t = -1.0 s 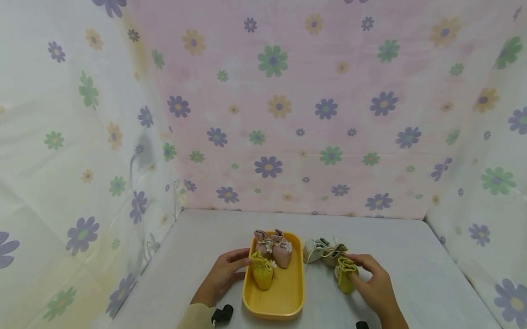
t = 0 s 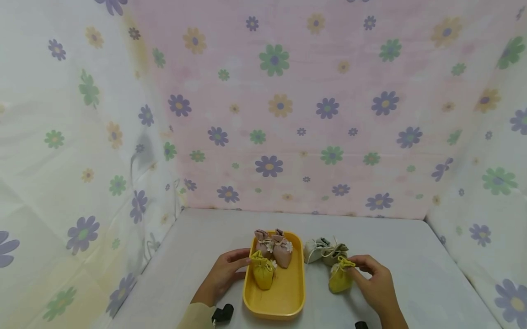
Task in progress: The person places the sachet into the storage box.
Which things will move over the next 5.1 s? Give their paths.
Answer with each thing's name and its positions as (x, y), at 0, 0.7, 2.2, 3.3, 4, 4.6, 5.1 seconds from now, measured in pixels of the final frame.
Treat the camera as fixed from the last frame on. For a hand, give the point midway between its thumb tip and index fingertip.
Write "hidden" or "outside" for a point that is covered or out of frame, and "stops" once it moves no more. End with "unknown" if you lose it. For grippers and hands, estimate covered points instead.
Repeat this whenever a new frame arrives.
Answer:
yellow drawstring sachet: (340, 278) (338, 272) (309, 265) (290, 268) (288, 274) stops
right hand: (341, 263) (339, 258) (309, 249) (287, 252) (285, 257) stops

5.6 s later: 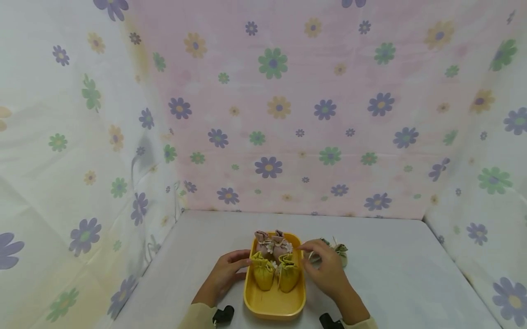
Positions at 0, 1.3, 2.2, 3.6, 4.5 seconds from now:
pale blue-grey drawstring sachet: (315, 254) (315, 254) (315, 254) (318, 252) (309, 267)
right hand: (295, 254) (314, 242) (316, 242) (318, 236) (308, 250)

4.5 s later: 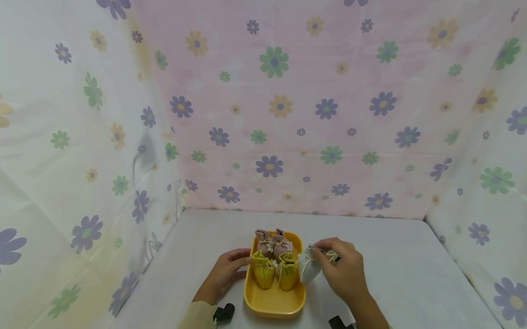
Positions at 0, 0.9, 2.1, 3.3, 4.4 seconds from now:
pale blue-grey drawstring sachet: (309, 266) (284, 283) (262, 293) stops
right hand: (308, 249) (280, 266) (252, 282) (263, 274) (325, 249)

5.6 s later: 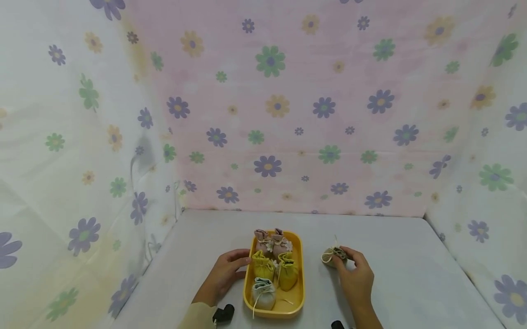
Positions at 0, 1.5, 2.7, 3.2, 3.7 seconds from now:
olive green drawstring sachet: (333, 259) (328, 262) (313, 271) (296, 282) (287, 289)
right hand: (332, 251) (332, 251) (316, 256) (297, 265) (285, 275)

